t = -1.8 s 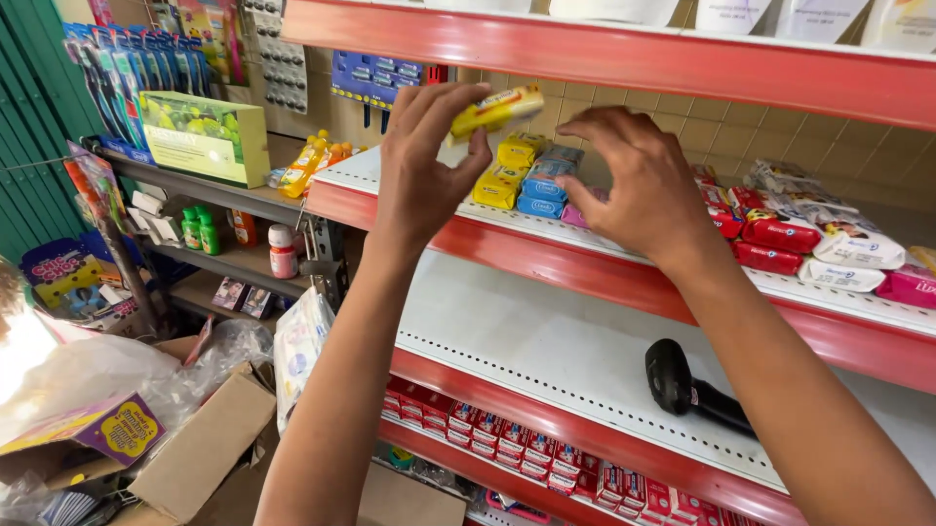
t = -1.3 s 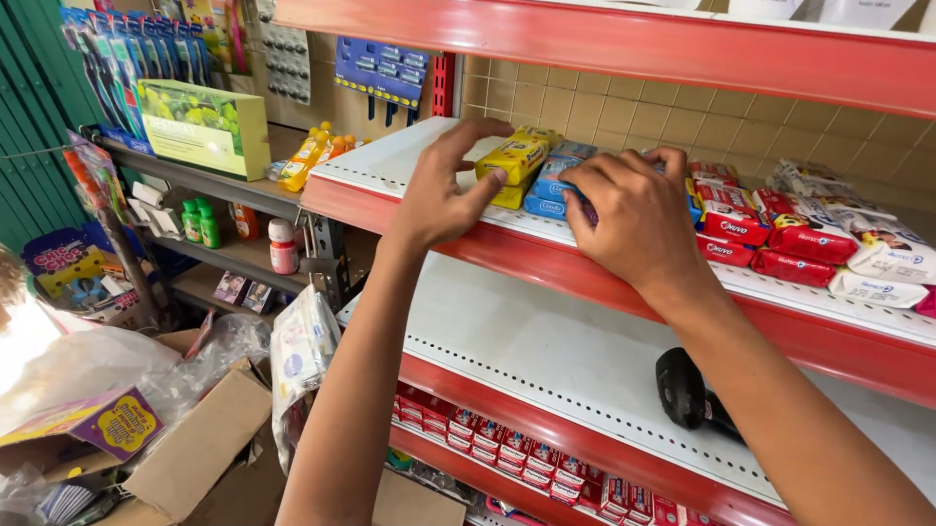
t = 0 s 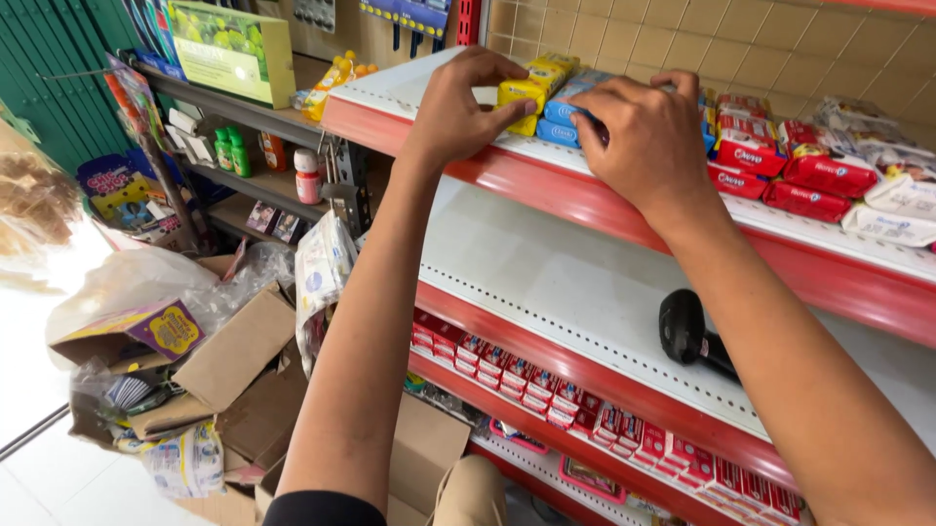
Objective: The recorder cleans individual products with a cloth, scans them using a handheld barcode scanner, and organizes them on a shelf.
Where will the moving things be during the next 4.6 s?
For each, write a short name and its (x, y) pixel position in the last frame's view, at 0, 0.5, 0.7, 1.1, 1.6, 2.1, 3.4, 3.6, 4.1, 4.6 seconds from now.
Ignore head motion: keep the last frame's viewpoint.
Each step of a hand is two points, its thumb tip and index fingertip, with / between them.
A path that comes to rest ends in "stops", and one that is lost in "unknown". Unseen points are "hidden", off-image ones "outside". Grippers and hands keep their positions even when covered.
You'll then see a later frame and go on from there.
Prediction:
left hand: (532, 104)/(522, 73) (539, 319)/(527, 299) outside outside outside outside (584, 518)/(612, 519) (574, 507)/(601, 507) (584, 497)/(609, 500) (588, 497)/(609, 513)
right hand: (578, 117)/(575, 112) (746, 509)/(757, 507) outside outside outside outside outside/(653, 520) outside outside outside

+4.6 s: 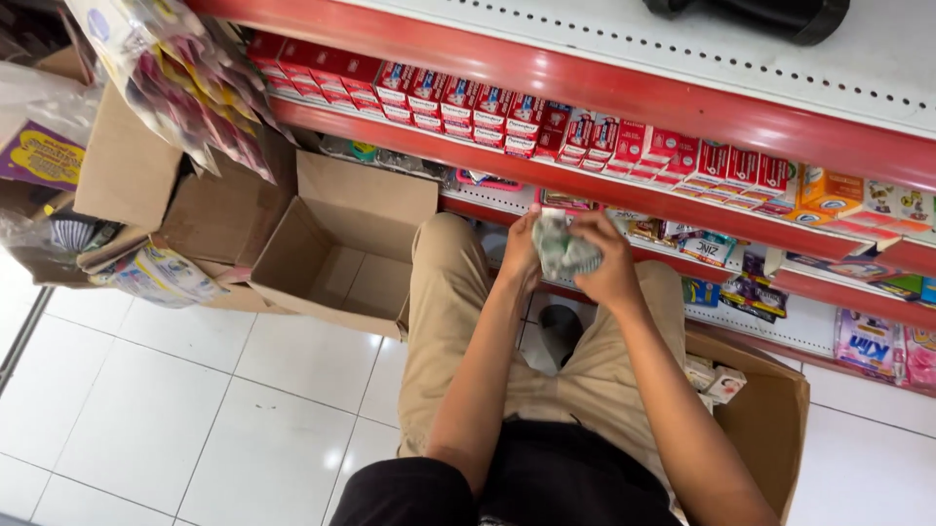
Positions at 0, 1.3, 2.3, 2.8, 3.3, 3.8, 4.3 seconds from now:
orange and white Dettol soap packet: (550, 219) (521, 241) (514, 235) (516, 238) (522, 262) (507, 265) (566, 265)
green and white checked cloth: (563, 245) (559, 232) (575, 255) (549, 262) (575, 243) (573, 260) (645, 313)
left hand: (532, 205)/(556, 214) (512, 202)/(546, 216) (499, 203)/(518, 215) (505, 205)/(530, 213) (554, 275)/(555, 217) (554, 287)/(556, 214) (565, 241)/(583, 201)
right hand: (567, 265)/(566, 234) (546, 256)/(549, 225) (550, 267)/(556, 250) (549, 272)/(557, 244) (572, 270)/(574, 238) (567, 280)/(574, 245) (615, 340)/(659, 289)

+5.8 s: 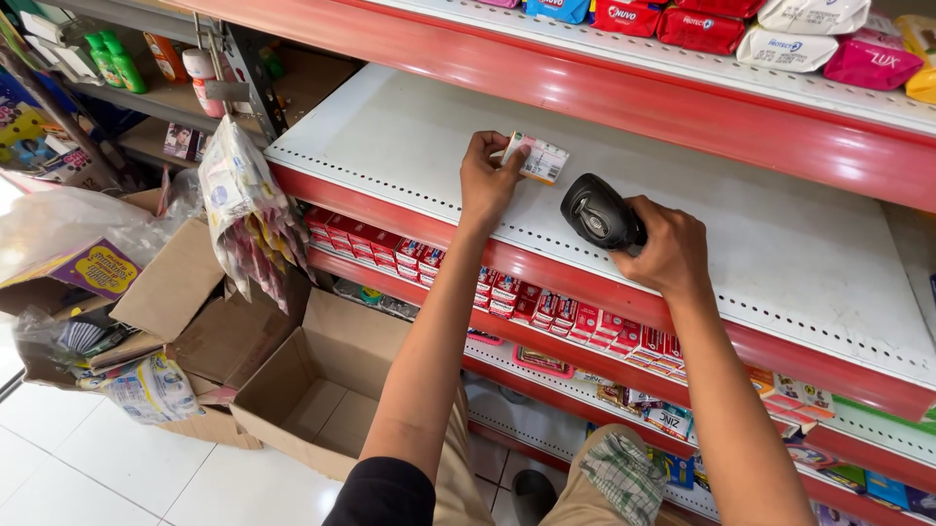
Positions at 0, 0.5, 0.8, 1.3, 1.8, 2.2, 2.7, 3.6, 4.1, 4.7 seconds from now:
orange and white Dettol soap packet: (537, 158) (536, 157) (539, 161) (459, 226) (360, 219) outside outside outside hidden hidden
green and white checked cloth: (624, 475) (624, 475) (624, 475) (624, 475) (624, 475) (624, 475) (624, 475) (624, 475) (624, 475) (583, 429)
black handheld barcode scanner: (608, 216) (605, 215) (608, 218) (620, 200) (622, 210) (622, 210) (622, 210) (622, 210) (622, 210) hidden
left hand: (525, 149)/(508, 141) (526, 150)/(508, 145) (528, 151)/(510, 145) (453, 240)/(441, 229) (348, 259)/(335, 224) outside outside outside (451, 262)/(444, 244) (630, 449)/(627, 413)
right hand: (608, 238)/(622, 211) (607, 237)/(622, 212) (610, 238)/(623, 213) (592, 242)/(599, 205) (393, 252)/(386, 188) outside outside outside (562, 414)/(544, 382) outside

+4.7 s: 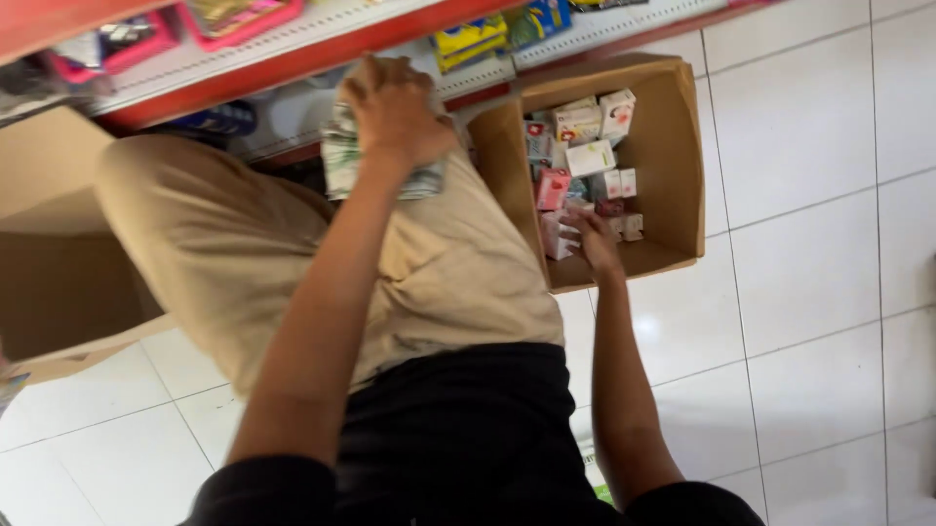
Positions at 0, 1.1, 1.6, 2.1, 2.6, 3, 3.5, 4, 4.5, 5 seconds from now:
green and white checked cloth: (377, 153) (386, 110) (388, 107) (394, 112) (403, 117) (421, 150) (405, 152) (296, 236) (300, 212) (291, 170)
yellow and white Zen soap box: (579, 124) (579, 124) (579, 124) (579, 110) (570, 148) (500, 103) (327, 137) (350, 132) (357, 144) (371, 133)
white soap box with green print: (589, 158) (591, 134) (594, 121) hidden hidden hidden hidden hidden hidden hidden
left hand: (450, 129)/(426, 81) (453, 70)/(435, 61) (456, 59)/(438, 50) (464, 63)/(445, 57) (478, 72)/(464, 58) (469, 117)/(478, 102) (215, 176)/(268, 137) (265, 185)/(287, 153) (267, 197)/(262, 163) (278, 190)/(286, 166)
right hand: (577, 216)/(570, 211) (587, 147)/(578, 128) (549, 188)/(549, 169) (573, 120)/(573, 101) (578, 148)/(582, 127) (532, 155)/(511, 111) (400, 172)/(390, 128) (308, 226)/(274, 199) (316, 219)/(283, 194) (315, 209)/(275, 179)

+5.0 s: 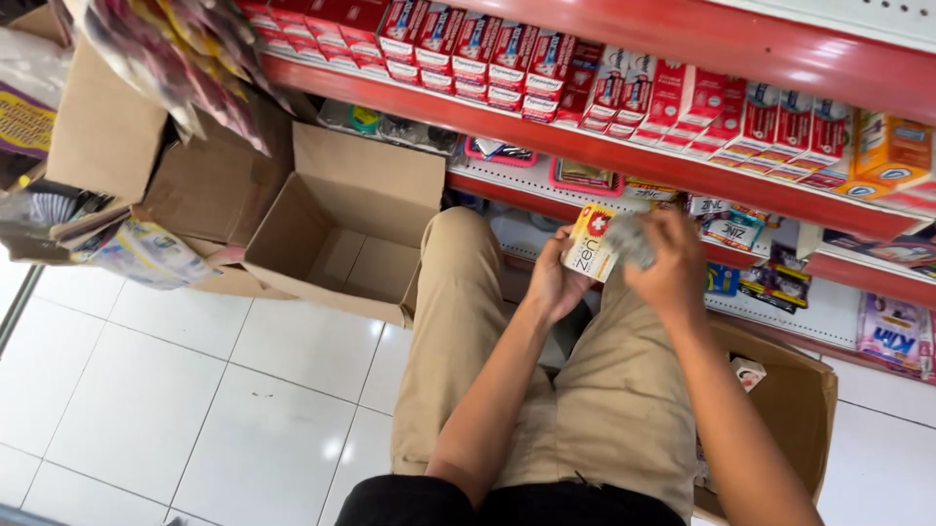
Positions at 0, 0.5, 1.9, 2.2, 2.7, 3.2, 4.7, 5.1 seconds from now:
green and white checked cloth: (630, 241) (641, 233) (598, 262) (610, 253) (593, 258) (602, 253) (610, 256) (644, 335)
yellow and white Zen soap box: (592, 243) (589, 242) (568, 243) (555, 247) (534, 235) (548, 239) (575, 270) (575, 226)
left hand: (567, 245)/(580, 234) (565, 232)/(588, 226) (550, 238)/(583, 234) (544, 236)/(576, 225) (525, 229)/(556, 214) (538, 232)/(564, 221) (576, 245)/(566, 222) (524, 189)/(551, 165)
right hand: (616, 271)/(615, 240) (614, 247)/(631, 232) (592, 282)/(595, 260) (600, 254)/(610, 235) (573, 274)/(580, 261) (576, 263)/(586, 247) (607, 246)/(589, 234) (628, 345)/(638, 288)

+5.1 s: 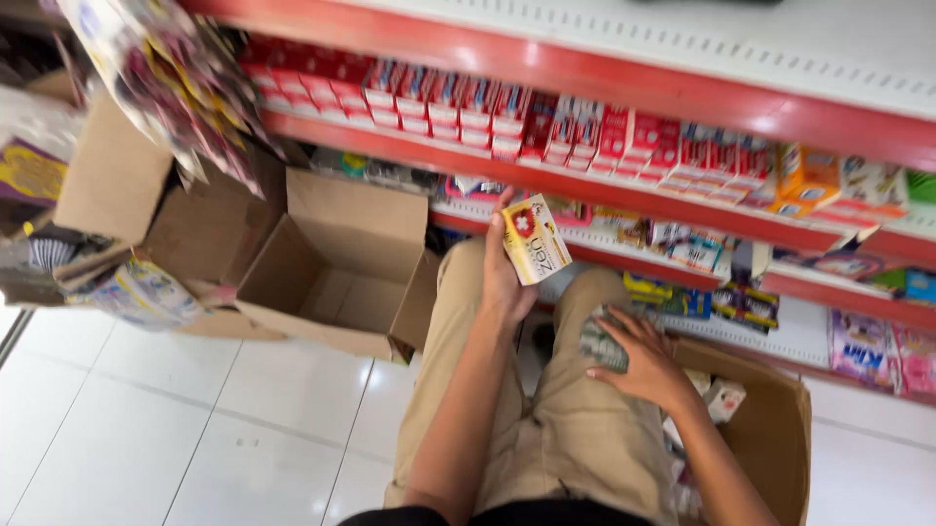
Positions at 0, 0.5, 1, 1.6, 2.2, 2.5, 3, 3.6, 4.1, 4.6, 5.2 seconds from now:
green and white checked cloth: (605, 342) (675, 344) (675, 344) (675, 344) (675, 344) (675, 344) hidden hidden hidden hidden hidden
yellow and white Zen soap box: (534, 238) outside outside outside outside outside outside outside outside outside outside
left hand: (492, 210)/(516, 190) outside outside outside outside outside outside outside outside outside outside
right hand: (595, 355)/(602, 302) (666, 30)/outside (633, 24)/outside (650, 16)/outside (642, 11)/outside (654, 6)/outside outside outside outside outside outside

